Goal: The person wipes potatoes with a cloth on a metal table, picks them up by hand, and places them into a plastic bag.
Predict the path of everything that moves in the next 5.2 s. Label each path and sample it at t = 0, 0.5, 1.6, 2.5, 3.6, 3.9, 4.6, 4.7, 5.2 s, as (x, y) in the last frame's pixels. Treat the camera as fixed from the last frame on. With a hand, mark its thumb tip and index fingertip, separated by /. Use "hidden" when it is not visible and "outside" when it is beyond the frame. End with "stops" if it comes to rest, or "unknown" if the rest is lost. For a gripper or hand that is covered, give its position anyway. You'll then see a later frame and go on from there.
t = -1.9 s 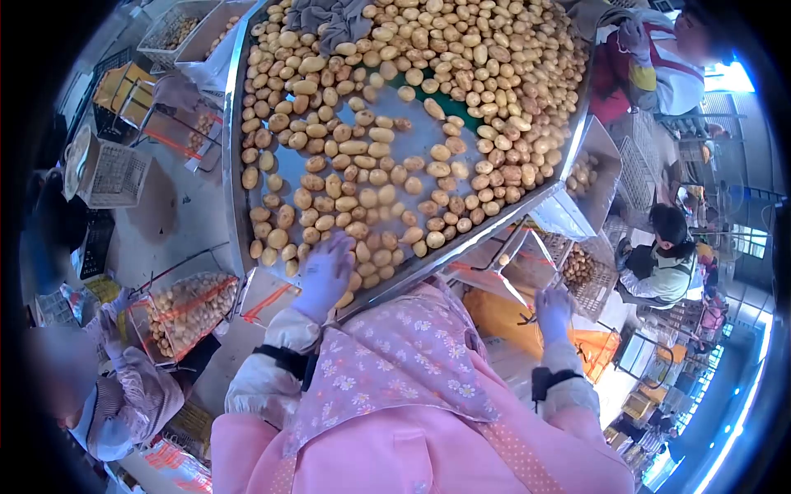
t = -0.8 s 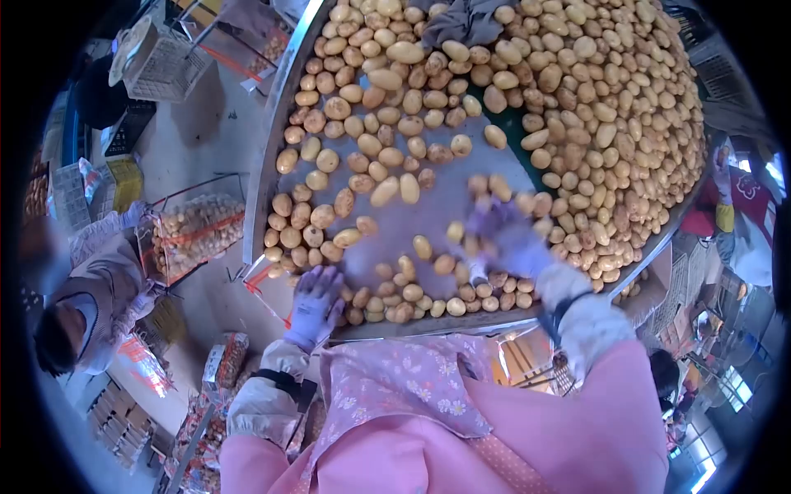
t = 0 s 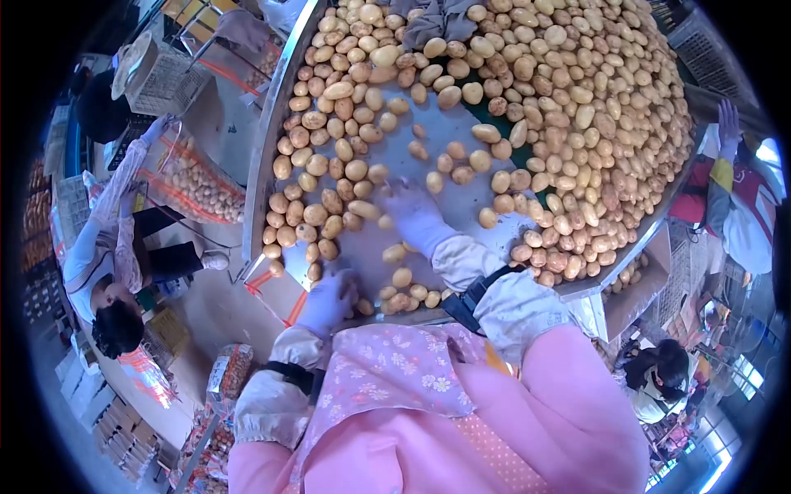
pile of yellow potatoes: (377, 173) (394, 190) (425, 203) (367, 185) (398, 189) (386, 202) (376, 199) (382, 202) (404, 224)
left hand: (350, 287)/(351, 273) (370, 251)/(370, 232) (421, 258)/(431, 242) (334, 232)/(327, 203) (391, 298)/(401, 272) (318, 291)/(327, 272) (406, 264)/(407, 252) (391, 245)/(385, 235) (310, 198)/(311, 186)
right hand: (394, 208)/(386, 197) (389, 217)/(385, 209) (535, 342)/(542, 330) (398, 209)/(409, 174) (459, 226)/(482, 196) (498, 176)/(499, 144) (407, 276)/(402, 246) (423, 264)/(421, 243) (470, 292)/(462, 280)

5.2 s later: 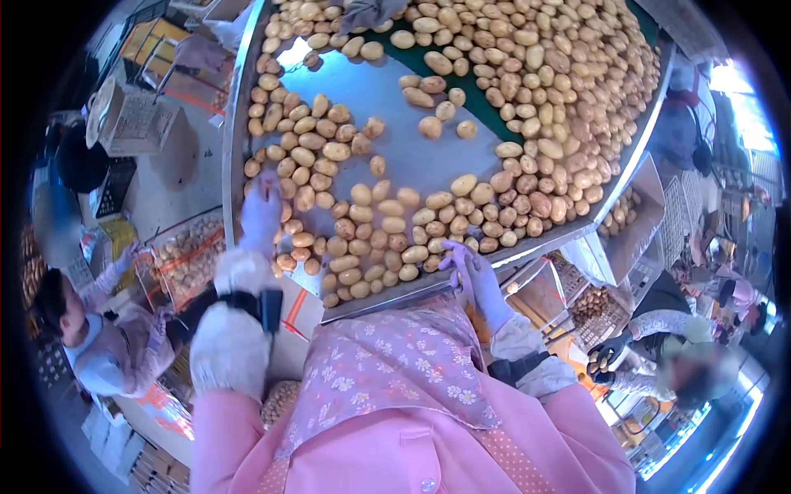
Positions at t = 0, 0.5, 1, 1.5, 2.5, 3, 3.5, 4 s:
pile of yellow potatoes: (377, 198) (383, 200) (355, 182) (345, 146) (363, 200) (368, 187) (369, 192) (344, 157)
oblong yellow potato: hidden hidden hidden hidden hidden (410, 228) (505, 233) hidden
left hand: (280, 189)/(280, 178) (355, 275)/(364, 251) (355, 292)/(363, 267) (302, 95)/(301, 74) (319, 294)/(323, 269) (365, 200)/(369, 174) (352, 242)/(351, 231) (306, 270)/(304, 255)
right hand: (455, 250)/(445, 240) (535, 286)/(529, 285) (390, 231)/(392, 198) (394, 67)/(410, 41) (424, 239)/(417, 221) (429, 216)/(408, 199) (518, 219)/(503, 217) (411, 252)/(394, 231)

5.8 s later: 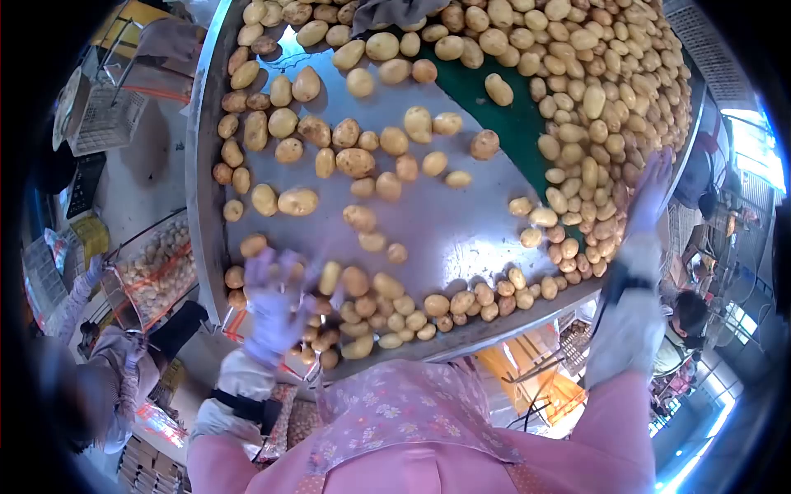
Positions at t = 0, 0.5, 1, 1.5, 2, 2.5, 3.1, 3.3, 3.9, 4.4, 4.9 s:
pile of yellow potatoes: (383, 185) (405, 199) (387, 254) (393, 268) (405, 252) (349, 216) (371, 234) (369, 225) (375, 254) (372, 224) (372, 234)
left hand: (306, 296)/(310, 267) (357, 167)/(366, 149) (331, 246)/(343, 221) (415, 327)/(422, 301) (373, 356)/(383, 342) (285, 343)/(284, 328) (324, 306)/(312, 273) (338, 318)/(327, 290) (283, 260)/(284, 232) (315, 329)/(320, 309) (307, 299)/(307, 281)
right hand: (633, 158)/(640, 147) (463, 214)/(484, 172) (450, 298)/(449, 278) (438, 331)/(436, 293) (538, 326)/(564, 302) (444, 210)/(445, 175) (484, 251)/(497, 225) (422, 288)/(426, 256) (533, 279)/(540, 260) (416, 322)/(402, 312) (421, 307)/(412, 290)

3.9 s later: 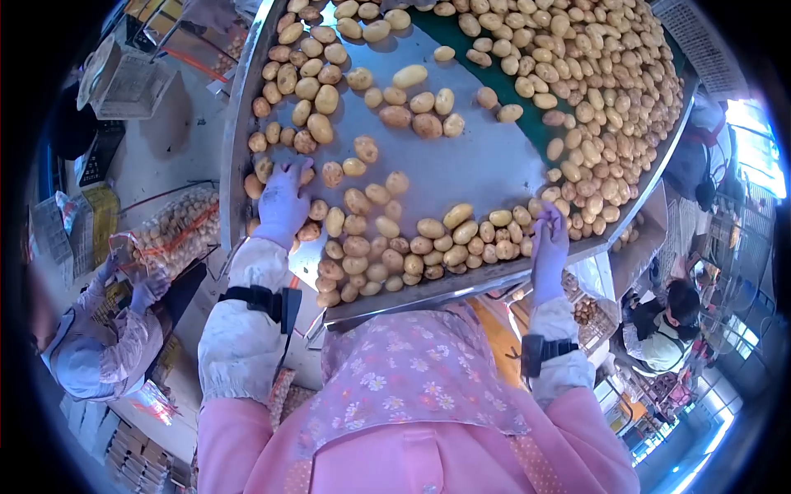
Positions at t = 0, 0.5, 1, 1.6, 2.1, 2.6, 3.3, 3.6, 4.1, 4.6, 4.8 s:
pile of yellow potatoes: (389, 185) (389, 154) (390, 154) (441, 176) (423, 141) (486, 53) (515, 69) (465, 117) (422, 137) (408, 144) (403, 151)
left hand: (303, 187)/(308, 161) (325, 255)/(332, 233) (324, 211)/(326, 192) (451, 296)/(469, 276) (347, 161)/(342, 134) (339, 95)/(344, 72) (544, 1)/outside (432, 52)/(440, 34) (366, 178)/(379, 141) (378, 270)/(380, 238) (348, 282)/(350, 260)
right hand: (535, 219)/(541, 203) (424, 256)/(411, 243) (430, 231)/(422, 214) (495, 288)/(492, 273) (567, 249)/(580, 233) (614, 37)/(631, 30) (550, 24)/(563, 18) (530, 132)/(545, 98) (426, 135)/(417, 94) (441, 271)/(432, 244) (468, 199)/(478, 161)

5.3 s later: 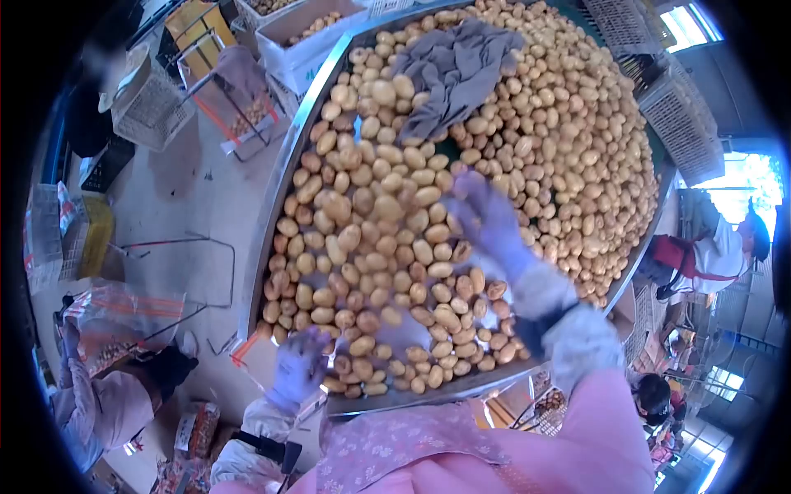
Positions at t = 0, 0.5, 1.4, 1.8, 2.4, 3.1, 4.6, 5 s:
gray cloth: (457, 72) (460, 129) (471, 339) (389, 313) (407, 260) (419, 345) (444, 123) (448, 180)
pile of yellow potatoes: (420, 235) (461, 227) (461, 227) (461, 227) (455, 195) (464, 210) (458, 196) (449, 252)
left hand: (329, 362)/(332, 340) (375, 267)/(389, 254) (267, 358)/(216, 300) (280, 342)/(266, 323) (390, 234)/(376, 201) (402, 347)/(406, 329) (422, 136)/(422, 112) (413, 199)/(409, 185)
right hand: (448, 220)/(454, 188) (448, 224)/(444, 200) (619, 264)/(626, 224) (463, 315)/(475, 288) (401, 231)/(415, 194) (426, 366)/(419, 355) (436, 140)/(438, 131) (445, 208)/(445, 195)

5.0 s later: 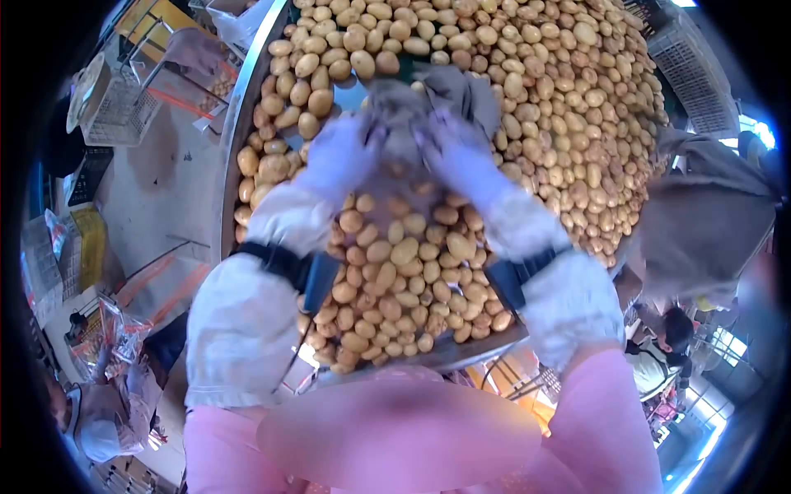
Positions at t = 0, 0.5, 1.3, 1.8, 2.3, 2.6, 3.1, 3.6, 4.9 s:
gray cloth: (414, 130) (420, 230) (491, 131) (504, 125) (448, 138) (397, 299) (308, 97) (360, 152) (505, 49)
pile of yellow potatoes: (439, 204) (444, 209) (490, 81) (482, 118) (440, 152) (423, 167) (398, 77) (426, 86) (485, 92)
left hand: (375, 155)/(371, 139) (378, 273)/(368, 258) (492, 97)/(504, 81) (495, 135)/(496, 118) (423, 190)/(422, 171) (374, 331)/(378, 310) (291, 90)/(284, 63) (340, 133)/(335, 115) (498, 49)/(486, 43)
right hand: (417, 162)/(417, 146) (435, 267)/(438, 239) (497, 120)/(503, 91) (503, 129)/(501, 112) (459, 185)/(460, 166) (409, 325)/(404, 316) (301, 85)/(300, 60) (376, 144)/(359, 126) (515, 63)/(520, 43)

